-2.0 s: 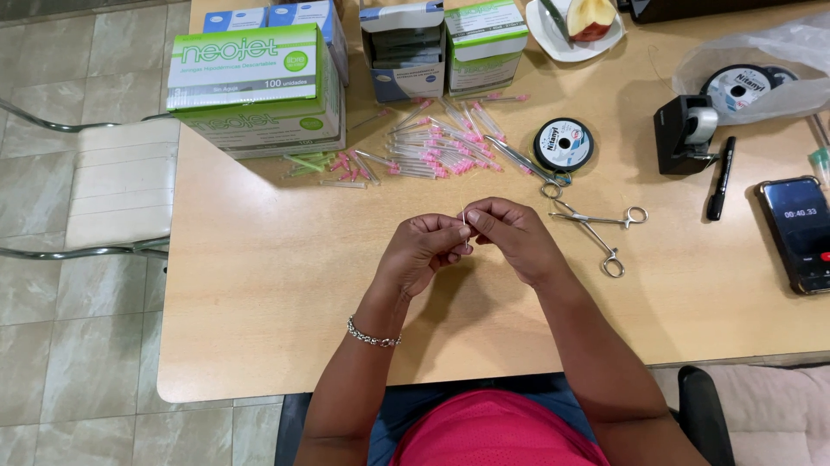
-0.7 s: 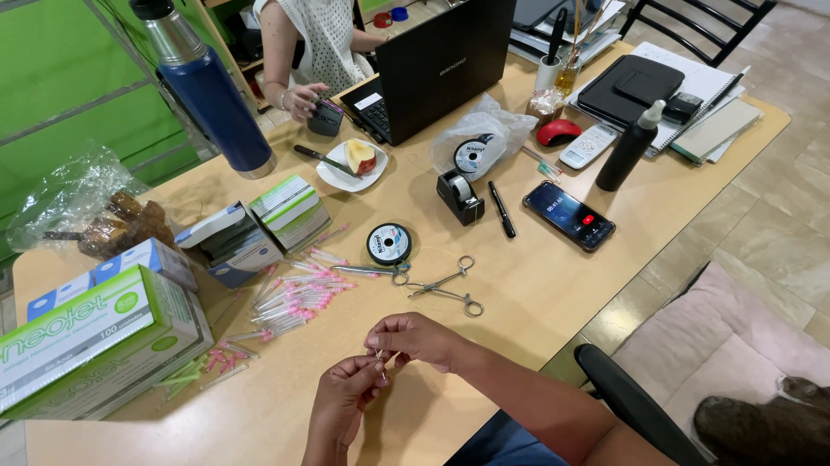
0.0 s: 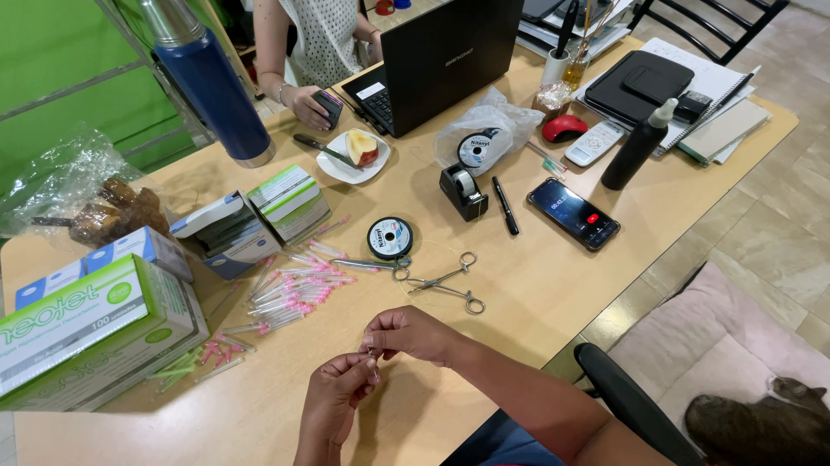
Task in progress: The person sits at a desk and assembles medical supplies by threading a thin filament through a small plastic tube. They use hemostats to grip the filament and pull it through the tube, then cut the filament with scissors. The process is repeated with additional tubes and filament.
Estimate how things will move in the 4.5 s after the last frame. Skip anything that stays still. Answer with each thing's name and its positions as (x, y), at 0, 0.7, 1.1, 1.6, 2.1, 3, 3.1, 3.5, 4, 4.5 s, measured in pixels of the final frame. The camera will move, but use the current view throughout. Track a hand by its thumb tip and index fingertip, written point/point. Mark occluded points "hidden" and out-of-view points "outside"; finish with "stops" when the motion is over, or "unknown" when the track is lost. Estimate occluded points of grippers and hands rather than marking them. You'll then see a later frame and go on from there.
curved steel hemostat: (445, 285) (445, 285) (445, 285) (447, 284) (456, 305) (462, 303) (452, 303) (418, 336) (420, 355) (390, 335)
thin needle tube with pink hub: (373, 361) (372, 363) (359, 359) (227, 364) (286, 355) (296, 349) (298, 350) (303, 347) (310, 347) (320, 348)
thin nylon filament: (371, 352) (370, 352) (354, 349) hidden hidden (290, 340) (291, 341) (296, 337) (305, 338) (313, 339)
left hand: (373, 362)/(374, 362) (372, 363)/(374, 364) (358, 356)/(362, 355) (225, 365)/(228, 369) (277, 351)/(279, 349) (302, 356)/(306, 353) (304, 355)/(307, 353) (310, 352)/(311, 349) (316, 351)/(316, 347) (326, 351)/(327, 348)
right hand: (364, 340)/(366, 344) (363, 345)/(365, 349) (358, 337)/(352, 338) (447, 294)/(430, 283) (461, 310)/(454, 302) (470, 282)/(457, 281) (454, 289)/(442, 277) (420, 338)/(407, 324) (435, 380)/(402, 343) (388, 373)/(389, 349)

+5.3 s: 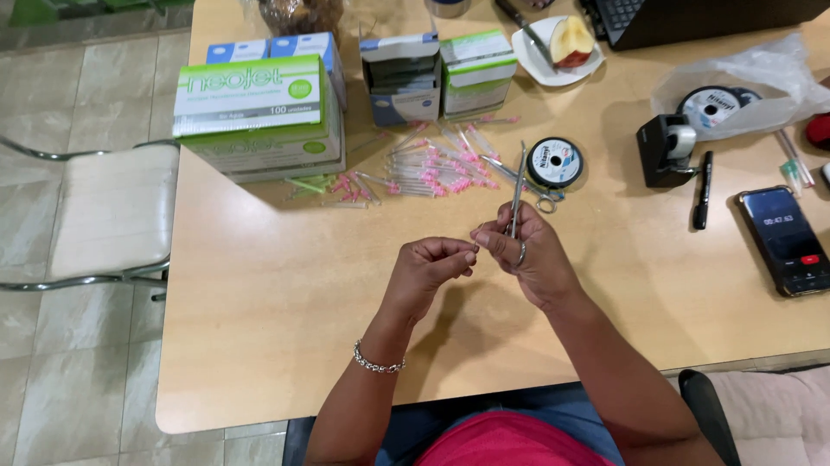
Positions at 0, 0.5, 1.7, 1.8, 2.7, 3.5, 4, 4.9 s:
curved steel hemostat: (517, 202) (515, 195) (508, 193) (508, 193) (506, 193) (501, 199) stops

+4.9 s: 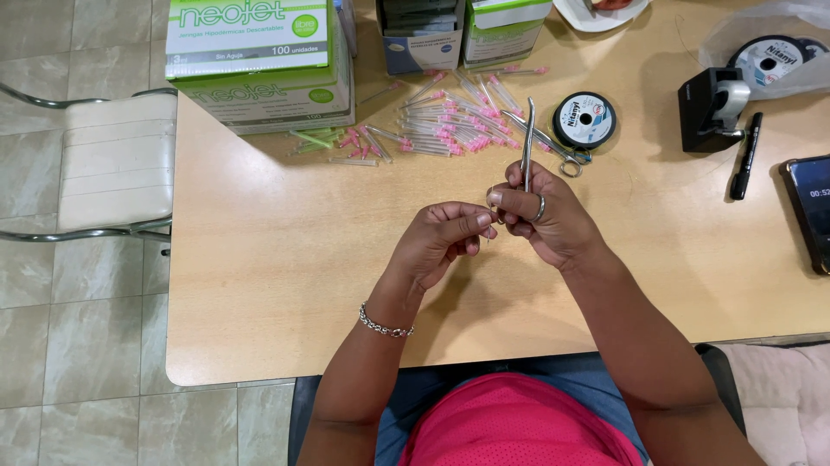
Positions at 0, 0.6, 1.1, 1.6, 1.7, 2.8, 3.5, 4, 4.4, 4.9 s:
curved steel hemostat: (528, 158) (533, 156) (505, 233) (508, 228) (508, 229) (507, 231) (511, 249) (509, 236) stops
thin needle tube with pink hub: (492, 220) (491, 224) (490, 201) (495, 209) (495, 210) (493, 210) (479, 200) (496, 208) (496, 214) (492, 213)
thin nylon filament: (494, 208) (494, 207) (491, 187) (508, 166) (505, 172) (496, 195) (481, 187) (499, 195) (497, 201) (494, 201)
left hand: (490, 218)/(493, 215) (491, 221)/(492, 214) (487, 209)/(486, 197) (490, 218)/(493, 203) (490, 220)/(494, 204) (486, 218)/(492, 209) (477, 208)/(485, 199) (488, 217)/(496, 207) stops
right hand: (492, 196)/(513, 183) (494, 193)/(515, 180) (521, 273)/(490, 264) (551, 261)/(493, 264) (546, 265)/(493, 265) (524, 258)/(491, 267) (496, 279)/(484, 268) (519, 266)/(492, 286) (521, 257)/(496, 286) (514, 255)/(512, 290)

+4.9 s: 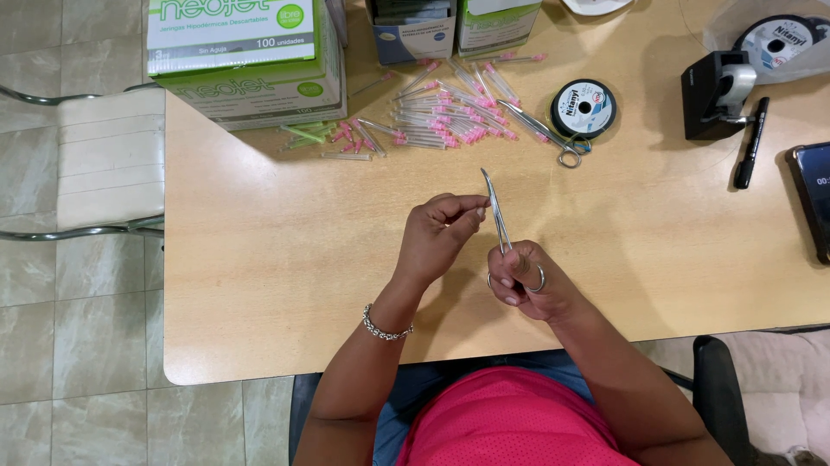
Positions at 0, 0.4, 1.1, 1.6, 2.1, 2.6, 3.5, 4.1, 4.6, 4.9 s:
curved steel hemostat: (501, 227) (518, 223) (511, 241) (500, 230) (489, 217) (541, 223) stops
thin needle tube with pink hub: (486, 205) (477, 196) (480, 198) (468, 191) (458, 186) (449, 191) (471, 194) (485, 203) stops
thin nylon filament: (489, 192) (481, 184) (491, 179) (477, 173) (464, 170) (457, 176) (476, 179) (488, 193) (490, 192) (495, 191)
left hand: (481, 213)/(488, 200) (473, 206)/(481, 197) (476, 212)/(481, 195) (465, 205)/(471, 190) (456, 199)/(460, 186) (449, 197)/(454, 182) (470, 200)/(474, 193) (484, 211)/(487, 205) (486, 212)/(491, 206) (483, 209)/(497, 201)
right hand: (510, 247)/(508, 282) (519, 261)/(508, 278) (496, 286)/(517, 284) (490, 274)/(515, 273) (482, 264)/(505, 259) (542, 285)/(548, 219) (572, 251)/(574, 243) (494, 184)/(495, 187) (499, 179)/(492, 186) (501, 186)/(496, 192)

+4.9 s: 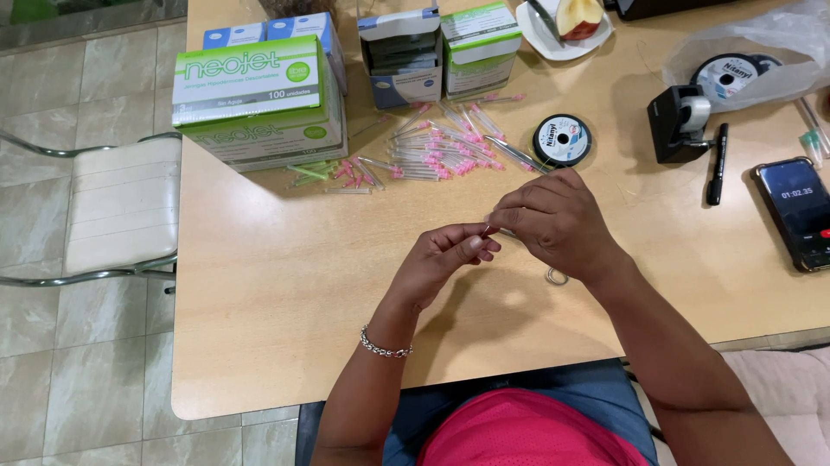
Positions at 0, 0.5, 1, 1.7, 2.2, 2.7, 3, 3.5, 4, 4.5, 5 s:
thin needle tube with pink hub: (486, 232) (484, 240) (508, 263) (494, 256) (482, 237) (471, 224) (500, 267) (486, 227) (466, 230) (477, 223) (467, 218)
thin nylon filament: (490, 223) (489, 231) (519, 232) (515, 233) (503, 222) (478, 231) (515, 245) (495, 219) (466, 214) (473, 214) (465, 207)
left hand: (480, 239)/(493, 232) (469, 238)/(475, 231) (502, 258)/(514, 242) (494, 261)/(506, 240) (482, 244)/(490, 218) (466, 230)/(466, 202) (497, 266)/(511, 248) (479, 237)/(491, 217) (462, 231)/(461, 208) (470, 234)/(473, 216) (468, 224)/(463, 195)
right hand: (495, 217)/(491, 223) (498, 233)/(499, 236) (543, 223)/(535, 226) (535, 214)/(530, 214) (520, 240)/(514, 243) (510, 261)/(502, 258) (544, 225)/(536, 226) (513, 226)/(510, 222) (495, 221)/(495, 219) (492, 231)/(500, 242) (492, 224)/(487, 220)

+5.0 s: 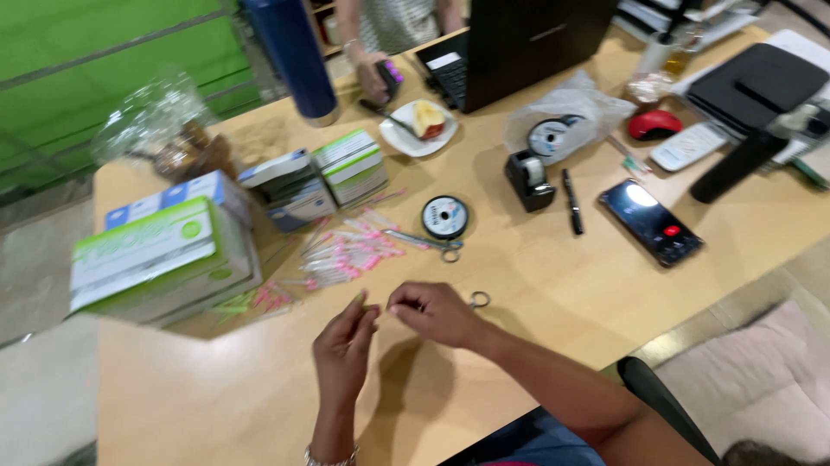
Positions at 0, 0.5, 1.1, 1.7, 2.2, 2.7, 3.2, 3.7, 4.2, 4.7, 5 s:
thin needle tube with pink hub: (373, 312) (396, 336) (393, 345) (386, 342) (378, 313) (382, 311) (382, 312) (385, 308) (380, 311) (388, 325) (361, 341)
thin nylon filament: (368, 303) (389, 321) (391, 331) (387, 336) (380, 308) (385, 309) (389, 310) (390, 305) (387, 309) (376, 334) hidden
left hand: (375, 317)/(365, 292) (395, 339)/(398, 329) (391, 344)/(378, 324) (389, 341)/(376, 325) (381, 317)/(383, 303) (382, 313)/(384, 314) (381, 318)/(380, 320) (383, 314)/(377, 309) (379, 321)/(369, 304) (380, 341)/(363, 315) (383, 352)/(371, 328)
right hand: (395, 311)/(391, 309) (391, 335)/(374, 315) (395, 337)/(380, 314) (398, 336)/(382, 339) (385, 303)/(381, 307) (387, 300)/(385, 303) (386, 303)/(385, 304) (390, 295)/(389, 298) (388, 302)/(387, 305) (386, 352)/(373, 319) (397, 358)/(376, 342)

